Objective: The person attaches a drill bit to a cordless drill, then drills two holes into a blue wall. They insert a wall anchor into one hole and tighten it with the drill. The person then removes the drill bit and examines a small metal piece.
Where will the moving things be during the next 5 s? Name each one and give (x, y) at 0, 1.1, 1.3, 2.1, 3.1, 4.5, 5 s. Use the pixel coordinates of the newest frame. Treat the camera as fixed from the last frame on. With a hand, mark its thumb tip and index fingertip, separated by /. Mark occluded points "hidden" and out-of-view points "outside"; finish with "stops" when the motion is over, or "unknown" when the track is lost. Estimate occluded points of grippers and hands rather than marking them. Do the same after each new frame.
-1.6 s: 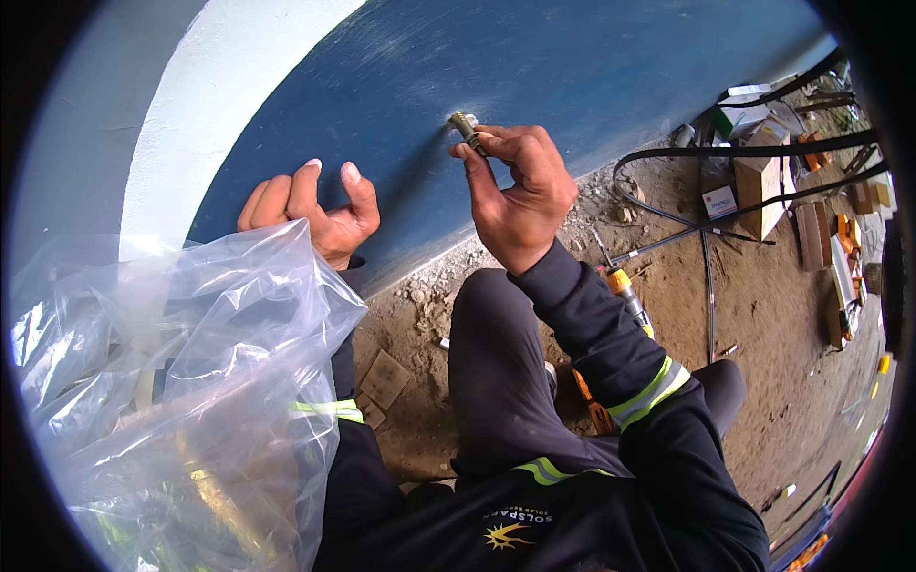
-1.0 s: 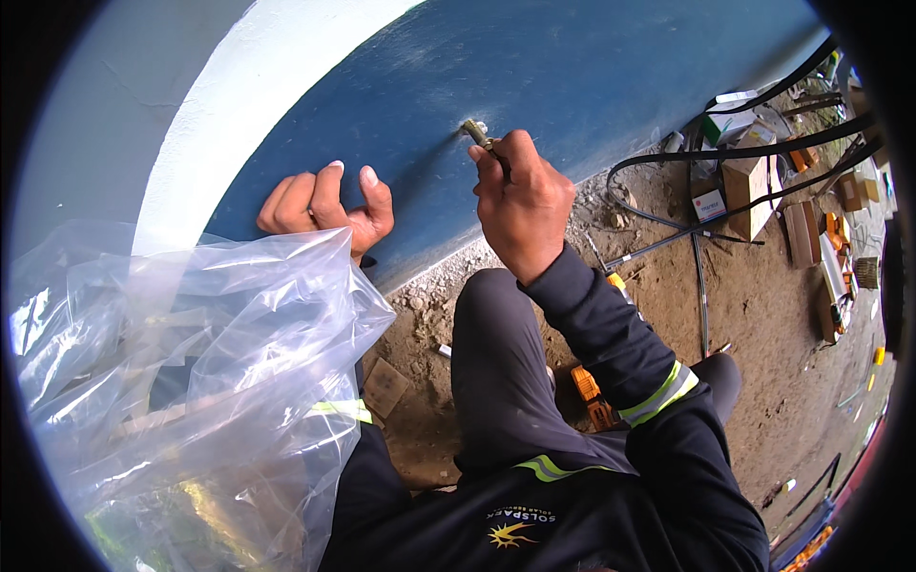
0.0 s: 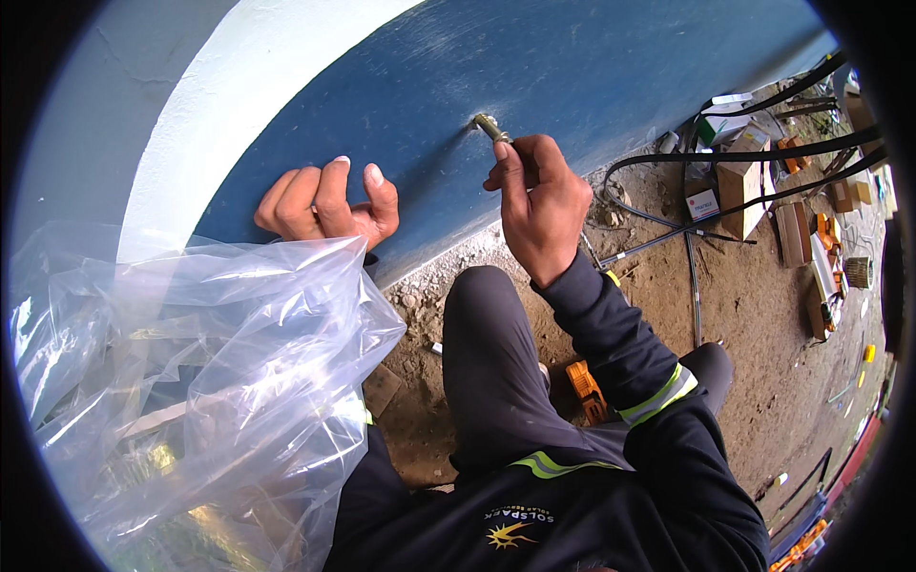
brass sleeve anchor bolt: (492, 130) (492, 133) (488, 134) (487, 125) (489, 134) outside outside
left hand: (363, 165)/(339, 154) (363, 171)/(336, 160) (362, 173)/(335, 162) (359, 168)/(341, 158) (435, 133)/(428, 129) (426, 112)/(411, 104) (421, 101)/(406, 94)
right hand: (495, 153)/(510, 157) (514, 157)/(513, 159) (512, 157)/(510, 162) (511, 145)/(509, 150) (504, 157)/(520, 166) outside outside

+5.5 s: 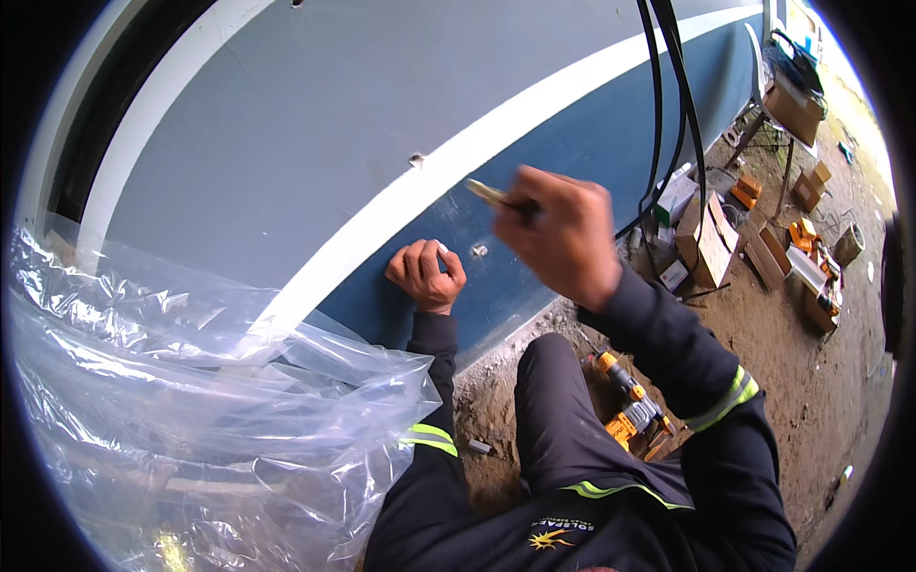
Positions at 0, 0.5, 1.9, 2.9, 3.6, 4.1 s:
brass sleeve anchor bolt: (490, 194) hidden (675, 405) stops
orange and gray cordless hammer drill: (637, 410) (637, 410) (638, 402) (592, 364) (587, 359) (570, 333)
left hand: (439, 246)/(434, 242) (421, 192)/(404, 159) (615, 361)/(611, 367) (539, 317)/(554, 322) (538, 313)/(551, 317) (506, 293)/(541, 292)
right hand: (512, 215)/(522, 209) (685, 388)/(686, 391) (649, 444)/(651, 441) (621, 457)/(638, 426) (618, 453)/(631, 423) (612, 442)/(622, 416)

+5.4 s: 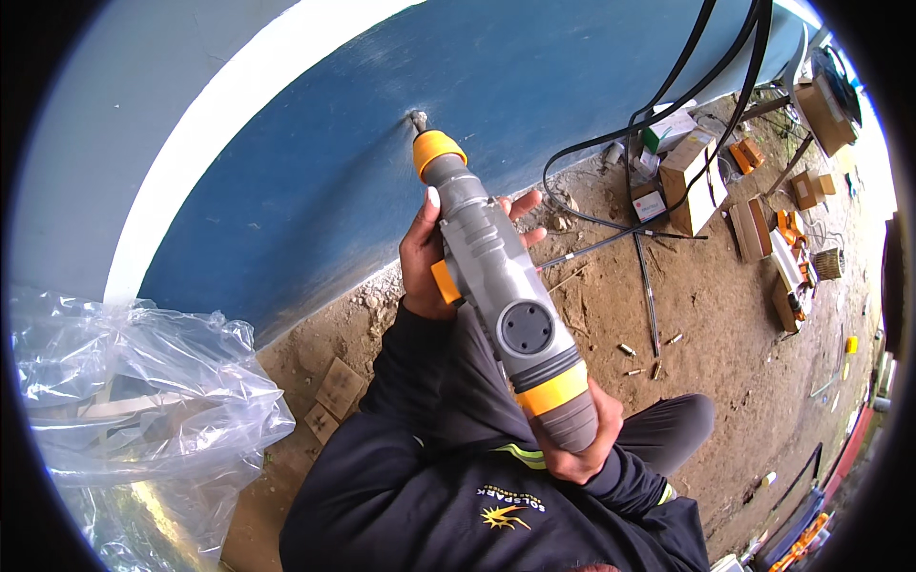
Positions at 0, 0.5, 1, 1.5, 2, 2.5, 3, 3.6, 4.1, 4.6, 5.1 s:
orange and gray cordless hammer drill: (501, 279) (504, 270) (550, 321) (630, 290) (617, 269) (606, 321) (592, 203) (645, 251) (611, 239) (668, 272) (775, 527)
left hand: (426, 187)/(502, 197) (426, 183)/(495, 187) (472, 232)/(551, 240) (448, 119)/(624, 122) (422, 89)/(571, 82) (373, 104)/(585, 87) (340, 27)/outside (339, 21)/outside (343, 34)/(498, 5) (370, 22)/outside unknown
right hand: (535, 415)/(570, 375) (529, 396)/(551, 371) (561, 455)/(618, 415) (629, 461)/(712, 423) (615, 463)/(694, 430) (609, 519)/(702, 500) (609, 491)/(736, 423) (643, 521)/(793, 450) (625, 491)/(734, 464) (645, 522)/(788, 459) outside/(781, 544)

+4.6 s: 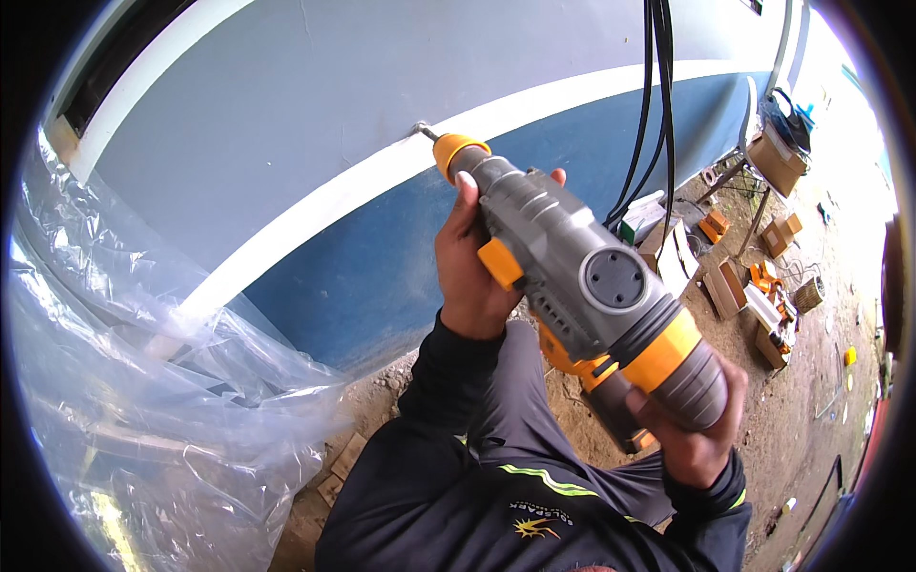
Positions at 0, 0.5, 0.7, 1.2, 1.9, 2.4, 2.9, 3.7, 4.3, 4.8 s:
orange and gray cordless hammer drill: (570, 257) (688, 357) (732, 268) (770, 146) (700, 119) (696, 50) outside outside outside outside
left hand: (460, 176)/(515, 164) (558, 208)/(663, 209) (524, 76)/(657, 76) outside outside outside outside outside outside outside
right hand: (619, 415)/(690, 339) (719, 492)/(770, 446) (769, 459)/(795, 396) (850, 388)/(854, 299) (790, 334)/(814, 244) (831, 419)/(853, 285) unknown

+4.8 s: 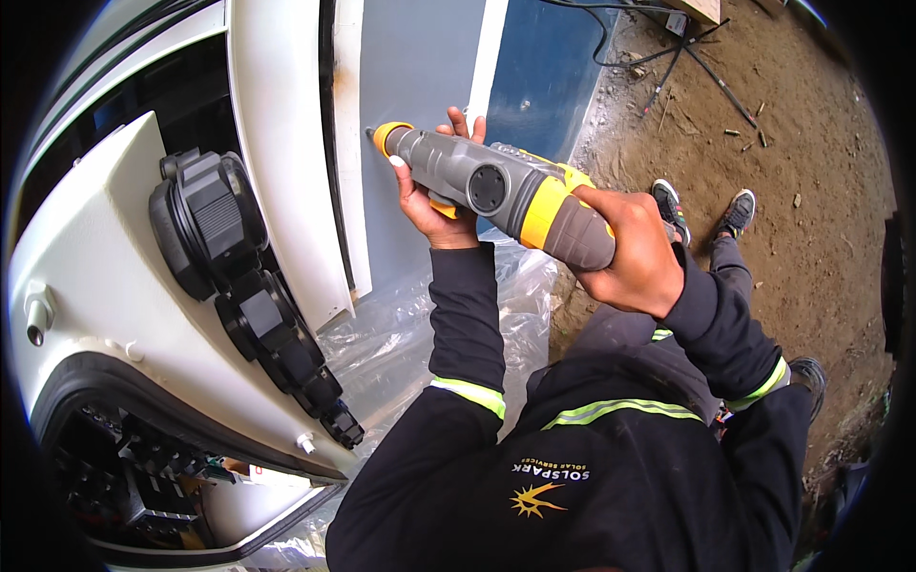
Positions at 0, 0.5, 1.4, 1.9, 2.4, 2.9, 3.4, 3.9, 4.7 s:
orange and gray cordless hammer drill: (475, 182) (466, 174) (467, 166) (484, 176) (626, 265) (736, 275) (802, 264) (798, 157) (809, 44)
left hand: (385, 164)/(433, 126) (384, 160)/(432, 124) (384, 158)/(435, 122) (399, 158)/(450, 128) (537, 194)/(594, 188) (698, 200)/(718, 211) (732, 201)/(740, 209) (721, 128)/(720, 135) (775, 57)/(776, 65)
right hand: (573, 254)/(563, 213) (567, 245)/(554, 212) (564, 235)/(554, 198) (589, 258)/(578, 220) (700, 373)/(720, 327) (783, 372)/(792, 333) (835, 341)/(839, 300) (834, 199)/(830, 173) (834, 80)/(825, 69)

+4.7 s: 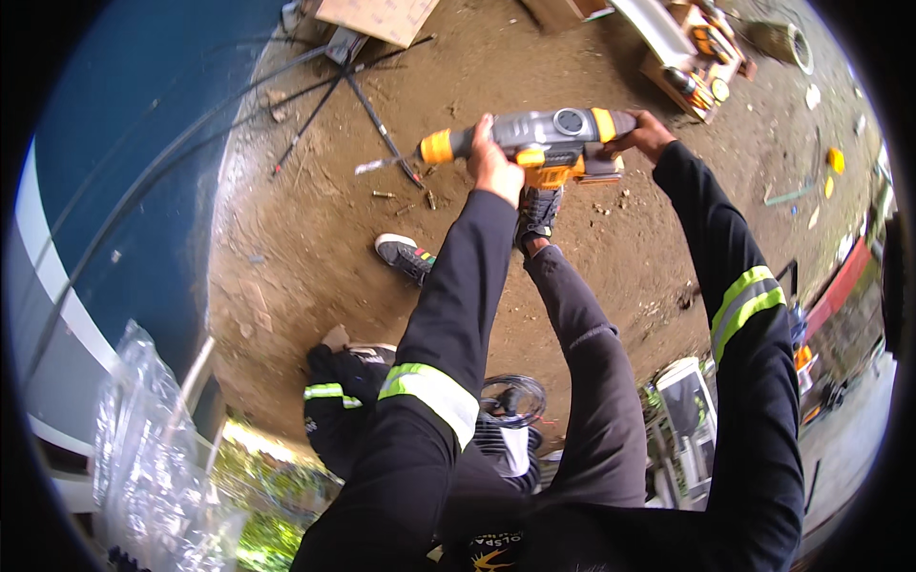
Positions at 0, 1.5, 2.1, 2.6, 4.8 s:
orange and gray cordless hammer drill: (541, 140) (541, 93) (527, 87) stops
left hand: (480, 111)/(484, 116) (469, 59)/(483, 70) (442, 174)/(434, 162) (384, 247)/(410, 231) unknown
right hand: (608, 149)/(600, 126) (586, 61)/(586, 58) (596, 132)/(598, 115) (468, 237)/(460, 224) unknown

